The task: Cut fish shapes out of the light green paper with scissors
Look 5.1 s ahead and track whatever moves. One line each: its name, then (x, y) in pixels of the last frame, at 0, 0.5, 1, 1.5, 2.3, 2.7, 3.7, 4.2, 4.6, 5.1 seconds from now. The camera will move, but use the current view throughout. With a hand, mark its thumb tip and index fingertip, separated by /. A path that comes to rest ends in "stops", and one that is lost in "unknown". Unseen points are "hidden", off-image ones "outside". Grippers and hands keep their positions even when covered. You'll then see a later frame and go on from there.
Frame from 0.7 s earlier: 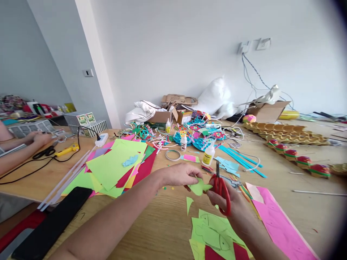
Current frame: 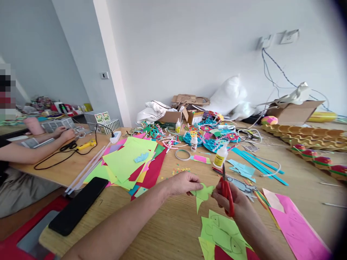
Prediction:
red-handled scissors: (227, 192) (225, 190) (231, 191) (244, 179) (189, 249) (193, 255) stops
light green paper fish cutout: (203, 193) (144, 152) (143, 156) stops
triangular light green paper scrap: (198, 204) (198, 204) (198, 204) (199, 202) (201, 185) (202, 185) (208, 195) (208, 196) (210, 194) (210, 190)
small light green paper scrap: hidden hidden hidden (236, 203) (236, 203) (236, 203) (236, 203) (235, 202) (237, 201) (236, 189)
left hand: (203, 187)/(199, 192) (147, 152)/(146, 151) (169, 166)/(173, 165) (197, 203)/(202, 201) (198, 186)/(204, 183) (200, 191)/(209, 191) (209, 192)/(204, 189) (208, 192)/(204, 190) (208, 191)/(204, 188) (211, 188)/(205, 186)
right hand: (211, 192)/(217, 192) (211, 192)/(217, 193) (215, 188)/(221, 189) (229, 180)/(234, 181) (202, 259)/outside (230, 225)/(221, 226) (243, 203)/(236, 204) (245, 203)/(240, 206) (247, 205)/(244, 207) (230, 188)/(232, 191)

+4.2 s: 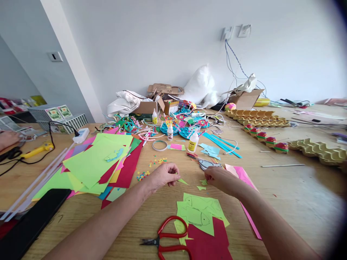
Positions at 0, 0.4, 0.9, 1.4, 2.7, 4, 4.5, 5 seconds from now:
small light green paper scrap: (204, 182) (205, 181) (203, 172) (183, 176) stops
thin light green paper scrap: (202, 188) (202, 188) (202, 188) hidden (206, 177) (204, 176) (202, 173) (187, 176)
left hand: (181, 178)/(178, 176) (181, 177)/(178, 175) (184, 174)/(179, 173) (187, 172)/(184, 176) (182, 176)/(180, 174) (183, 177)/(180, 176) (182, 176)/(179, 175) (187, 177)/(182, 176)
right hand: (212, 179)/(208, 183) (213, 181)/(211, 183) (200, 170)/(201, 172) (188, 175)/(187, 178) (215, 177)/(212, 182) (206, 178)/(205, 174) (208, 173)/(206, 176) (191, 175)/(191, 175)

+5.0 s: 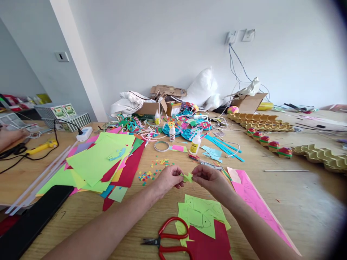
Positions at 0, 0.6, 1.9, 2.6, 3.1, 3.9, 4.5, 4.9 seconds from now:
red-handled scissors: (169, 240) (169, 240) (169, 240) (169, 240) (169, 240) (163, 242) (156, 254) (223, 232)
triangular light green paper scrap: (186, 178) (186, 180) (187, 178) (187, 175) (210, 153) stops
small light green paper scrap: (187, 178) (187, 180) (187, 178) (187, 175) (211, 153) hidden hidden hidden
thin light green paper scrap: (189, 177) (187, 179) (187, 178) (187, 175) (211, 153) hidden hidden hidden
light green paper piece with one fish outline: (196, 218) (196, 218) (196, 218) (196, 218) (196, 218) (196, 218) (205, 227) (205, 225)
left hand: (189, 178)/(184, 177) (191, 179)/(185, 178) (193, 182)/(187, 179) (189, 179)/(187, 175) (180, 173)/(181, 172) (180, 179)/(183, 178) (197, 233)/(203, 220) (197, 231)/(201, 221)
right hand: (193, 176)/(193, 176) (193, 178)/(191, 180) (193, 180)/(190, 183) (194, 173)/(196, 178) (214, 150)/(211, 150) (175, 252)/(169, 253) (167, 247)/(166, 253) (220, 230)/(221, 234)

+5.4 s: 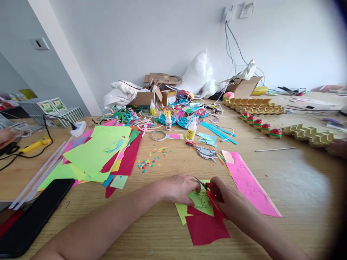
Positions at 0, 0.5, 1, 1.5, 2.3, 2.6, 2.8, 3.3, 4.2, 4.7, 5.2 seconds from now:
red-handled scissors: (213, 197) (214, 196) (213, 196) (220, 191) (214, 210) (218, 215) (216, 217) (222, 206) (230, 194) (215, 191) (206, 167)
light green paper piece with one fish outline: (201, 200) (201, 200) (201, 201) (201, 200) (199, 200) (200, 200) (199, 201) (200, 200) (201, 186) (197, 171) (168, 137)
left hand: (194, 207)/(200, 196) (194, 204)/(199, 195) (194, 204)/(198, 195) (194, 200)/(197, 195) (192, 196)/(196, 195) (192, 196)/(195, 195) (192, 196)/(196, 195) (191, 194)/(195, 196) (187, 154)/(184, 159) (203, 174)/(202, 187) (173, 140)/(171, 143)
right hand: (209, 193)/(213, 194) (210, 192)/(214, 193) (208, 193)/(213, 195) (214, 190)/(218, 189) (217, 208)/(208, 205) (221, 213)/(213, 209) (222, 216)/(213, 215) (223, 205)/(216, 200) (218, 185)/(223, 186) (217, 189)/(211, 184) (197, 169)/(202, 170)

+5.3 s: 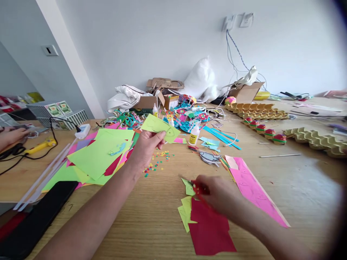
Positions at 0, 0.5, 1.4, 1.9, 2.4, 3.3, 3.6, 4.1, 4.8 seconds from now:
red-handled scissors: (197, 187) (166, 227) (169, 223) (169, 223) (169, 223) (165, 223) (166, 219) (209, 146) (211, 151)
light green paper piece with one fish outline: (161, 129) (165, 133) (171, 138) (175, 144) (176, 148) (169, 140) (167, 138) (178, 139) (184, 145)
tiny pointed light green paper scrap: (185, 182) (185, 182) (186, 180) (211, 143) (209, 141) hidden hidden hidden hidden
left hand: (169, 136)/(167, 139) (173, 138)/(173, 139) (177, 143)/(180, 143) (181, 147)/(183, 144) (180, 150)/(181, 150) (174, 144)/(173, 148) (171, 141)/(170, 145) (183, 142)/(179, 148) (193, 163)/(192, 161)
right hand: (198, 190)/(198, 193) (179, 218)/(174, 220) (189, 177)/(186, 180) (209, 144)/(208, 142) (211, 139)/(212, 136) (168, 226)/(173, 219) (176, 217)/(175, 218) (194, 145)/(197, 145) (197, 150)/(202, 150)

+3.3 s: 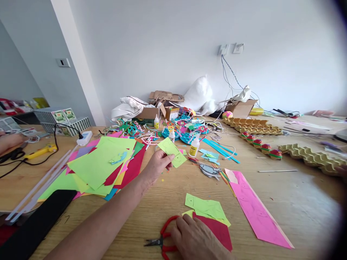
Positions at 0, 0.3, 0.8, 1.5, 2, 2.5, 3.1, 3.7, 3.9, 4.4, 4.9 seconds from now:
red-handled scissors: (166, 240) (168, 234) (211, 160) (212, 164) (212, 169) (204, 182) (202, 188) stops
light green paper piece with one fish outline: (172, 152) (170, 150) (180, 151) (186, 157) (184, 161) (172, 153) stops
left hand: (176, 156)/(175, 159) (174, 152)/(173, 156) (186, 155)/(181, 160) (195, 175)/(194, 173) (194, 168)/(191, 173) (184, 156)/(182, 158) (186, 159)/(187, 162) stops
right hand: (168, 244)/(174, 236) (177, 233)/(176, 234) (195, 158)/(199, 158) (198, 163)/(203, 163) (197, 166)/(202, 167) (191, 172)/(195, 184) (188, 176)/(189, 190) stops

